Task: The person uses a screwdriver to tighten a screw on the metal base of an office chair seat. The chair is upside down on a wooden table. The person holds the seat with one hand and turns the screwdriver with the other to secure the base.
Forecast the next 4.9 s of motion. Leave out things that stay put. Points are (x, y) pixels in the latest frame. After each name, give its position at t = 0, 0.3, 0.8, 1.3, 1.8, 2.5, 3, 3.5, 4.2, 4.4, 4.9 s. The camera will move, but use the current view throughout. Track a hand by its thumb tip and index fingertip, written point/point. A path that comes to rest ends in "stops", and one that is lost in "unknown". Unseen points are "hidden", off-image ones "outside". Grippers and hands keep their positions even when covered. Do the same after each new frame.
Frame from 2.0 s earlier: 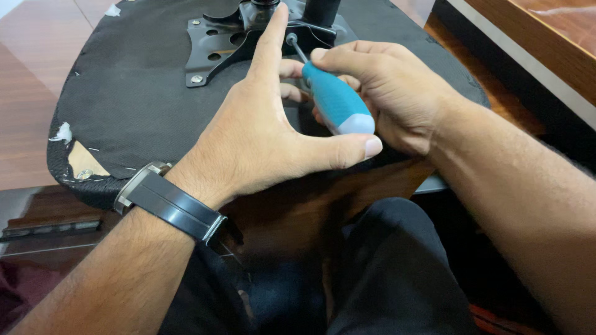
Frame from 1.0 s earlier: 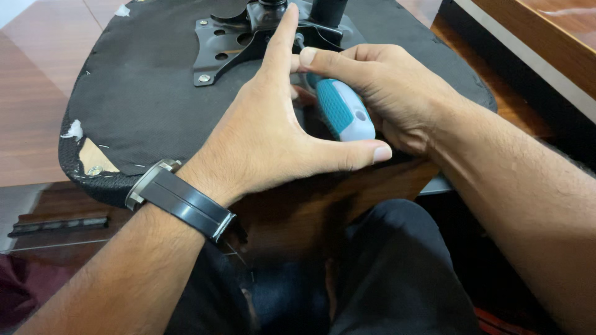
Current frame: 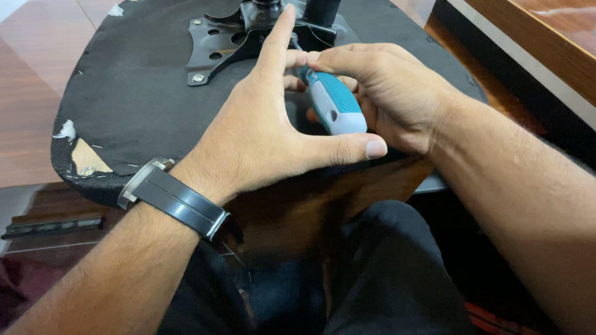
left hand: (365, 157)/(291, 7) (372, 160)/(294, 3) (362, 153)/(283, 7) (370, 174)/(297, 12) (362, 157)/(280, 11) (367, 164)/(289, 9) (358, 149)/(281, 7) (361, 142)/outside (368, 155)/(282, 2) (367, 158)/(287, 3) (369, 159)/outside
right hand: (318, 62)/(308, 74) (313, 65)/(308, 76) (325, 49)/(308, 73) (323, 59)/(311, 70) (318, 46)/(317, 65) (322, 54)/(312, 69) (319, 48)/(307, 71) (319, 45)/(306, 66) (308, 64)/(310, 88) (309, 59)/(301, 74) (308, 69)/(302, 82)

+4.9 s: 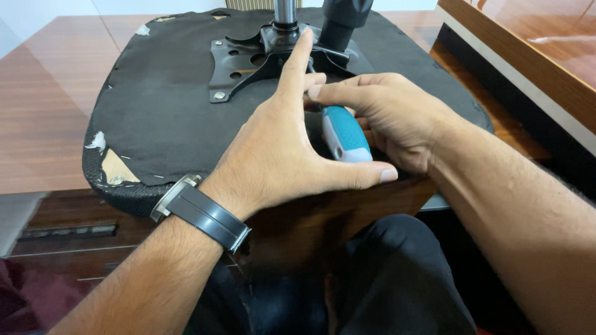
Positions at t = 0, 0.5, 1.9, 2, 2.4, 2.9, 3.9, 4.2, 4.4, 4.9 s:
teal and grey screwdriver: (340, 126) (340, 121) (346, 112) (347, 110) (347, 116) (340, 114) (344, 117) (334, 111) (344, 110) (347, 116)
left hand: (378, 180)/(302, 29) (374, 171)/(297, 28) (365, 161)/(295, 32) (357, 160)/(291, 35) (374, 167)/(310, 30) (377, 174)/(300, 34) (382, 188)/(310, 37) (384, 178)/(296, 35) (376, 174)/(298, 33) (373, 177)/(292, 32)
right hand: (321, 93)/(314, 104) (327, 91)/(321, 101) (333, 75)/(316, 92) (341, 75)/(320, 95) (332, 77)/(318, 95) (329, 74)/(316, 89) (328, 71)/(325, 88) (329, 69)/(324, 91) (340, 75)/(321, 98) (334, 71)/(318, 93)

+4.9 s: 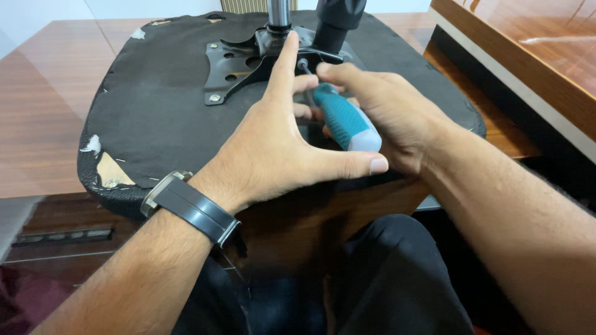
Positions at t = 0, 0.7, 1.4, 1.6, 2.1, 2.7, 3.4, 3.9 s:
left hand: (367, 172)/(287, 31) (362, 168)/(292, 35) (373, 173)/(291, 30) (372, 172)/(290, 31) (361, 168)/(289, 42) (369, 171)/(302, 37) (373, 170)/(308, 39) (370, 171)/(290, 29)
right hand: (328, 69)/(314, 92) (322, 85)/(311, 94) (325, 81)/(317, 95) (320, 91)/(327, 107) (322, 88)/(319, 99) (327, 73)/(316, 88) (321, 75)/(315, 93) (322, 73)/(321, 100)

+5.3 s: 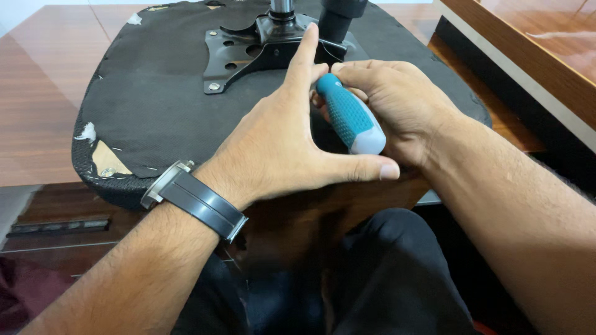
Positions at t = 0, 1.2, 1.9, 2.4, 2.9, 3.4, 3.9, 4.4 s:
left hand: (378, 175)/(307, 29) (381, 170)/(309, 24) (368, 150)/(291, 22) (375, 156)/(293, 16) (377, 160)/(309, 39) (387, 163)/(315, 37) (391, 175)/(315, 19) (373, 160)/(322, 29)
right hand: (330, 66)/(318, 77) (326, 64)/(325, 92) (337, 59)/(323, 79) (337, 57)/(322, 81) (326, 64)/(329, 81) (328, 63)/(323, 81) (336, 92)/(351, 132) (345, 86)/(339, 106)

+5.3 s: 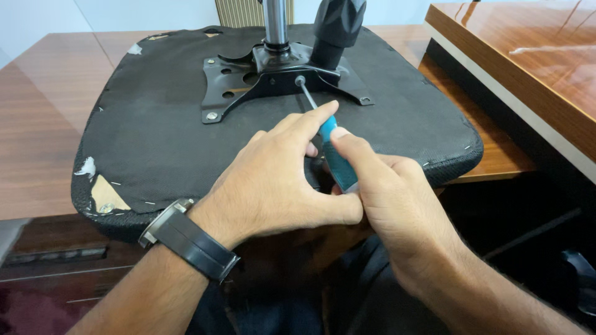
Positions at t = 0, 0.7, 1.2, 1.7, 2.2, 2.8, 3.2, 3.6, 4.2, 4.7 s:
teal and grey screwdriver: (334, 149) (338, 159) (330, 147) (332, 141) (333, 144) (328, 129) (333, 135) (341, 135) (337, 135) (340, 142)
left hand: (357, 211)/(330, 107) (371, 212)/(329, 104) (360, 198)/(314, 83) (363, 202)/(317, 92) (357, 208)/(315, 87) (356, 163)/(301, 72) (357, 178)/(305, 79) (364, 187)/(302, 81) (363, 178)/(300, 73) (367, 187)/(301, 75)
right hand: (347, 142)/(332, 186) (352, 142)/(328, 172) (342, 140)/(318, 170) (349, 156)/(330, 183) (333, 150)/(333, 175) (338, 112)/(314, 131) (340, 110)/(321, 124) (350, 112)/(327, 142) (349, 116)/(333, 148) (338, 116)/(323, 143)

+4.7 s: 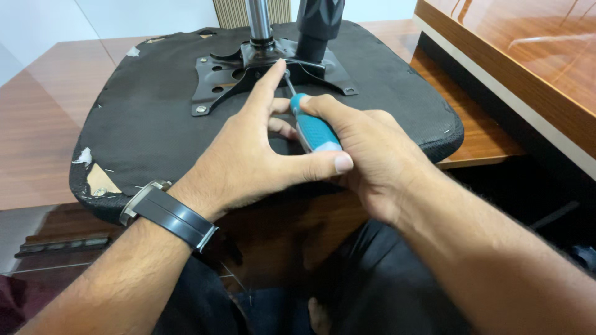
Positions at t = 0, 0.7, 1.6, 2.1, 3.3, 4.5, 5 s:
left hand: (335, 167)/(275, 62) (337, 177)/(277, 62) (334, 173)/(271, 57) (334, 175)/(271, 60) (328, 170)/(273, 61) (336, 180)/(270, 61) (336, 180)/(268, 55)
right hand: (307, 99)/(297, 128) (309, 104)/(301, 145) (315, 95)/(308, 131) (313, 103)/(310, 125) (317, 102)/(303, 127) (290, 114)/(286, 139) (312, 96)/(304, 132)

